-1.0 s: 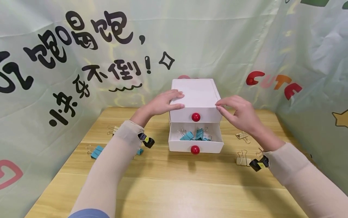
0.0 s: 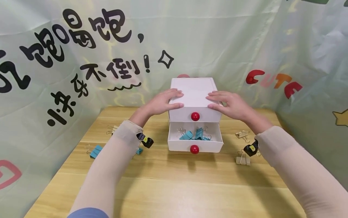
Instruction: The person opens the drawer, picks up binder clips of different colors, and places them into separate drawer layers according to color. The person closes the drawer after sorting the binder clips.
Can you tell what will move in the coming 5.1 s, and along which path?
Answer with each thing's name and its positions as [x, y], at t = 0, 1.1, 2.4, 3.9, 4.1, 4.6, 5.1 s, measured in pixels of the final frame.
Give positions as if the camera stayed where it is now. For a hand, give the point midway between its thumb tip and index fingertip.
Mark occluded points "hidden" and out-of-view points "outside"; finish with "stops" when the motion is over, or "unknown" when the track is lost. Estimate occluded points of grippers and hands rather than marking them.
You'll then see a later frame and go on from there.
blue binder clip: [139, 151] [139, 151] [139, 151] [141, 148] [141, 149] [147, 140] [154, 131]

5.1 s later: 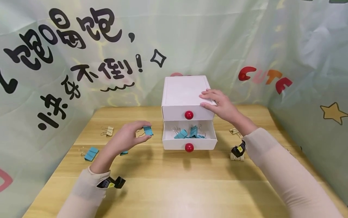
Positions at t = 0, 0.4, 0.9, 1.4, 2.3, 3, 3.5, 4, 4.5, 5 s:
blue binder clip: [148, 131] [159, 128] [173, 129] [179, 134] stops
left hand: [153, 132] [165, 130] [179, 133] [181, 138] [162, 136] [140, 142] [129, 144] [126, 147] [125, 150] [130, 147]

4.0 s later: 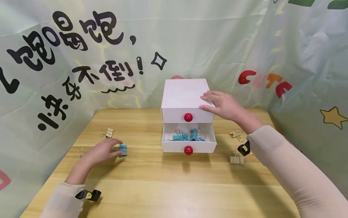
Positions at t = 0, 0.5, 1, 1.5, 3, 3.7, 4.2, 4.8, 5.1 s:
blue binder clip: [123, 150] [123, 150] [126, 150] [134, 144] [171, 130] [177, 131] [181, 133] [183, 133] [186, 131]
left hand: [125, 149] [125, 151] [129, 149] [136, 142] [174, 131] [181, 134] [184, 138] [181, 136] [185, 137]

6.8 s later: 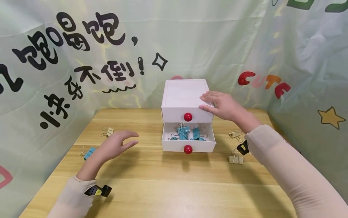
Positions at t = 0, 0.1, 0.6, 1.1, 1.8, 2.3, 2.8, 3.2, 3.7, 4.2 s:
blue binder clip: [90, 153] [90, 153] [90, 153] [90, 153] [92, 152] [89, 153] [90, 153] [90, 153] [98, 150] [111, 144]
left hand: [140, 140] [137, 141] [118, 140] [103, 142] [98, 153] [88, 155] [90, 155] [92, 154] [101, 151] [113, 144]

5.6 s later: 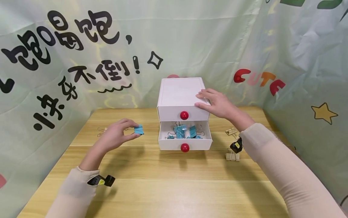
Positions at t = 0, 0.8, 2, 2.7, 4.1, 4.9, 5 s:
blue binder clip: [139, 130] [163, 127] [177, 131] stops
left hand: [141, 132] [165, 129] [177, 133] [174, 133] [190, 161] [192, 147] [192, 147]

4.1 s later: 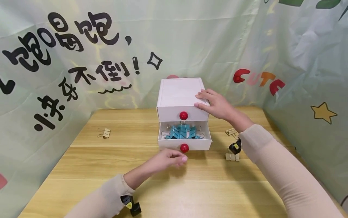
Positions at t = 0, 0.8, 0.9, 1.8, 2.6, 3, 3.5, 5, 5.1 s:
white drawer with red knob: [184, 138] [184, 138] [185, 138] [184, 131] [184, 126] stops
left hand: [190, 161] [192, 148] [191, 147] [191, 137] [190, 127] [191, 132] [190, 141] stops

